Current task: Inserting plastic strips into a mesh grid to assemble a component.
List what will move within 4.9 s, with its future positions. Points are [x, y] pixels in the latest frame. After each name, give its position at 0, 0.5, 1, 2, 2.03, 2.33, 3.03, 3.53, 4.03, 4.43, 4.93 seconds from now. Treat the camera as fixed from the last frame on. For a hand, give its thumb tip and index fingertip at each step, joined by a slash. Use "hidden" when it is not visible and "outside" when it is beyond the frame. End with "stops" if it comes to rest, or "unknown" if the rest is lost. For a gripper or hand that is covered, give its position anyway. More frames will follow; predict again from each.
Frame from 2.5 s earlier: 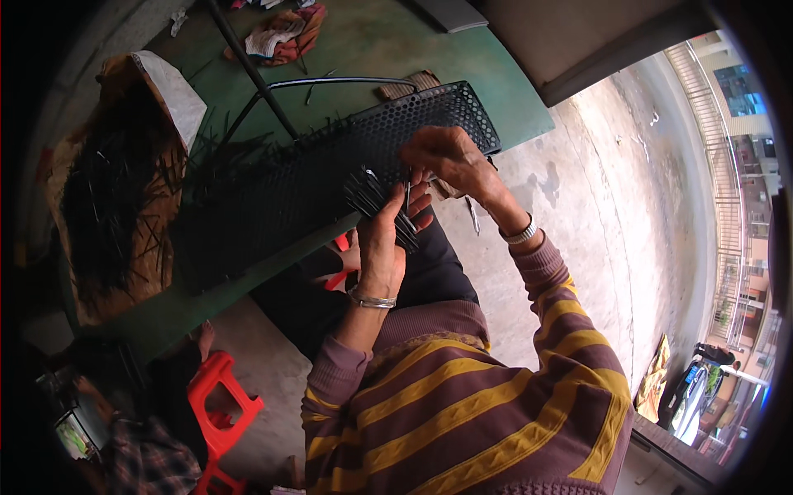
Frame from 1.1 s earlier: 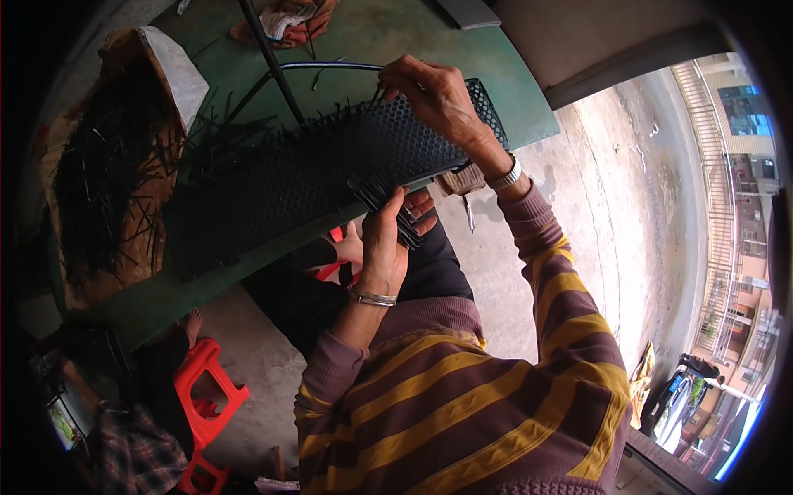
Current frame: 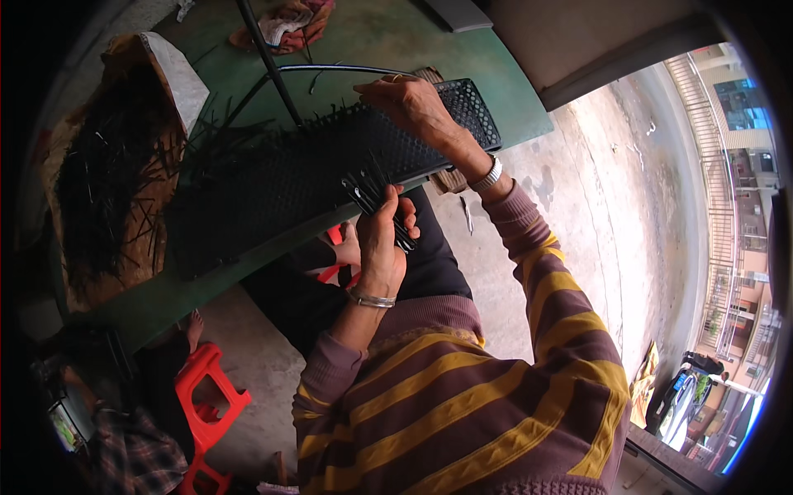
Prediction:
black plastic strip: hidden [393, 168] [391, 166] [366, 98] [366, 98] [368, 100] [359, 108] [365, 102] [359, 102] hidden hidden
black plastic strip: hidden hidden hidden hidden hidden hidden hidden hidden [372, 163] [372, 163] [408, 110]
right hand: [370, 100]/[361, 91] [391, 148]/[386, 148] [390, 144]/[384, 144] [385, 87]/[378, 80] [384, 87]/[377, 80] [389, 85]/[379, 80] [371, 97]/[366, 93] [376, 95]/[372, 89] [366, 106]/[361, 89] [367, 105]/[370, 88] [415, 107]/[410, 100]

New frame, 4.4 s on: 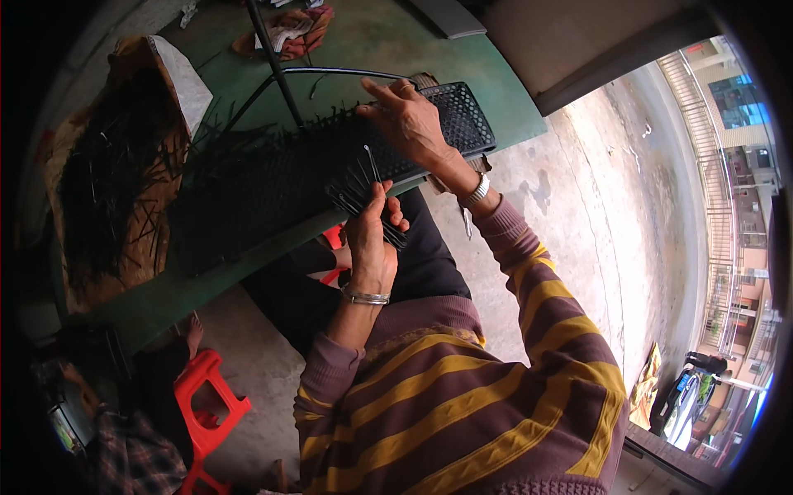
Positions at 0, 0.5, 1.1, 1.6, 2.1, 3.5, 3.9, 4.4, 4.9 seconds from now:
bundle of black plastic strips: [365, 204] [372, 207] [377, 203] [380, 200] [378, 192] [383, 208] [382, 203] [377, 199] [378, 197]
black plastic strip: [372, 163] [406, 112] [373, 101] hidden hidden hidden hidden hidden hidden
black plastic strip: hidden hidden hidden hidden [400, 162] [388, 98] [381, 97] stops
left hand: [377, 182]/[389, 182] [380, 176]/[393, 181] [388, 174]/[402, 179] [392, 170]/[409, 175] [401, 171]/[409, 179] [395, 185]/[407, 187] [393, 181]/[402, 183] stops
right hand: [367, 107]/[369, 91] [413, 108]/[408, 102] [379, 94]/[378, 88] [396, 93]/[392, 83] [395, 144]/[393, 146] [403, 83]/[399, 79] [386, 81]/[387, 83] [386, 86]/[383, 84] [393, 82]/[383, 80]

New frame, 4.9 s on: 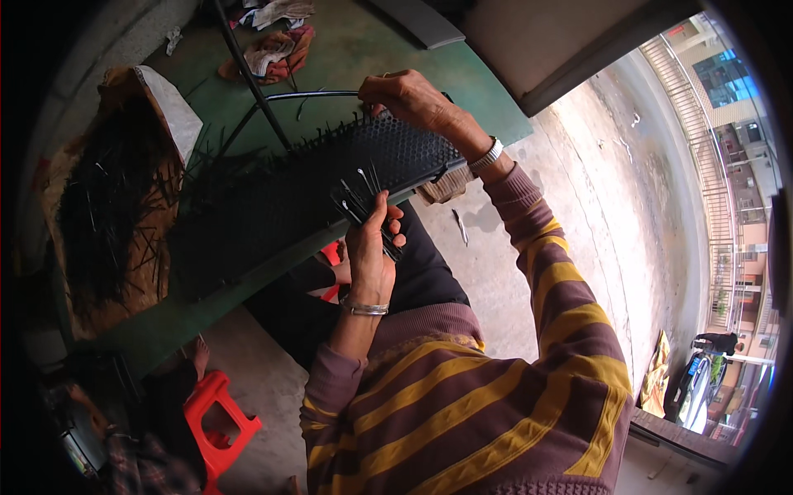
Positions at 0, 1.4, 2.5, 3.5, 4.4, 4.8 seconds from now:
bundle of black plastic strips: [369, 213] [366, 209] [373, 205] [393, 214] stops
black plastic strip: hidden hidden [391, 173] [388, 107] [379, 114] [380, 113]
left hand: [379, 194]/[389, 194] [377, 190]/[385, 191] [387, 185]/[393, 182] [403, 187]/[409, 186] stops
right hand: [375, 99]/[366, 97] [367, 106]/[364, 100] [388, 153]/[389, 156] [408, 86]/[405, 87] [387, 105]/[383, 103] [386, 100]/[379, 100]

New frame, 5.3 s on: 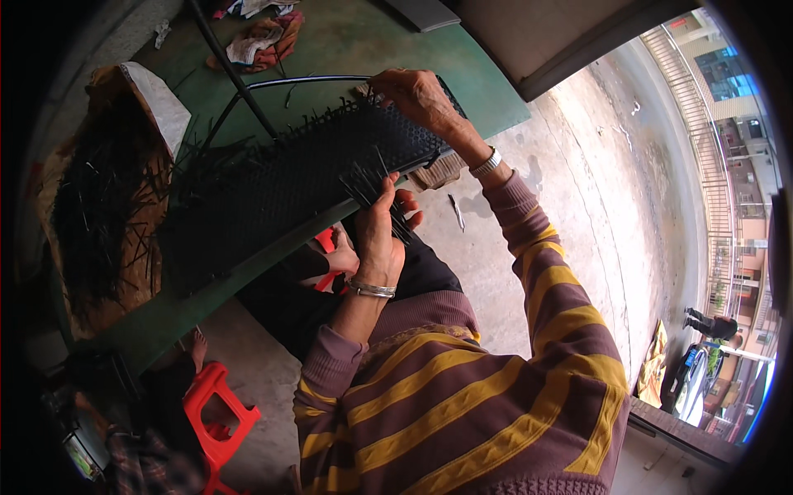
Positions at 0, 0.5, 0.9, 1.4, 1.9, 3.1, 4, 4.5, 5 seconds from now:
bundle of black plastic strips: [378, 199] [377, 198] [372, 200] [376, 195] [377, 186] [382, 180] [388, 191] [388, 192] [388, 183]
black plastic strip: hidden hidden hidden [401, 146] [388, 88] hidden hidden hidden hidden
black plastic strip: hidden hidden hidden hidden hidden [402, 144] [391, 88] [386, 92] hidden
left hand: [385, 177]/[395, 174] [389, 178]/[398, 174] [383, 175]/[392, 171] [389, 162]/[397, 163] [390, 164]/[398, 163] [396, 155]/[404, 155] [401, 169]/[411, 171] [396, 163]/[407, 166] [402, 158]/[410, 162]
right hand: [379, 86]/[372, 84] [375, 83]/[373, 81] [370, 95]/[371, 90] [412, 103]/[409, 104] [404, 70]/[403, 71] [397, 117]/[397, 123] [406, 72]/[405, 73] [392, 84]/[394, 79] [407, 129]/[405, 134]

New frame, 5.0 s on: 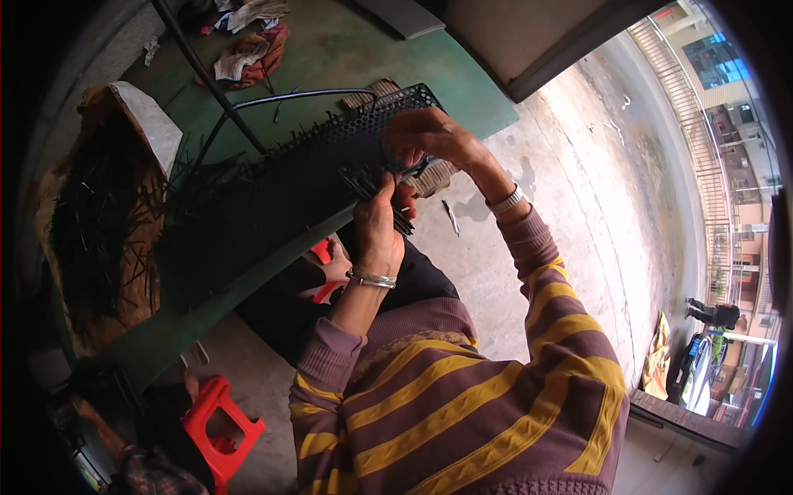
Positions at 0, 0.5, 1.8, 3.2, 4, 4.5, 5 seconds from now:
black plastic strip: [392, 158] [380, 100] hidden hidden hidden hidden hidden
right hand: [393, 140]/[391, 145] [393, 83]/[395, 83] [407, 79]/[409, 81] [396, 83]/[400, 84] [422, 72]/[423, 72] [404, 99]/[404, 92] [429, 82]/[426, 85]

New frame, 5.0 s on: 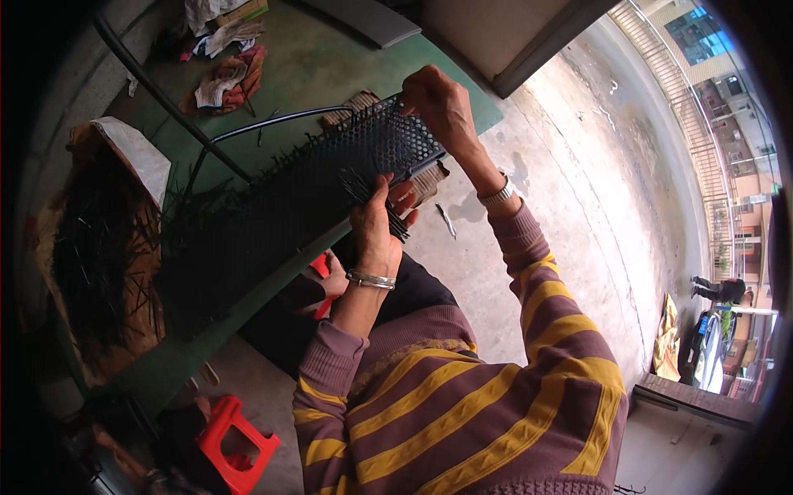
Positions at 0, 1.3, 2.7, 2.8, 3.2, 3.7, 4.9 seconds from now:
black plastic strip: hidden hidden hidden hidden [397, 159] [402, 90] hidden
left hand: [380, 173]/[390, 175] [387, 174]/[396, 176] [392, 170]/[405, 176] [392, 169]/[402, 174] [396, 168]/[405, 169] [392, 172]/[402, 174] [389, 174]/[400, 172]
right hand: [405, 92]/[403, 95] [385, 93]/[380, 92] [396, 88]/[396, 88] [389, 90]/[386, 89] [396, 138]/[397, 145] [418, 71]/[418, 73] [425, 70]/[425, 71]

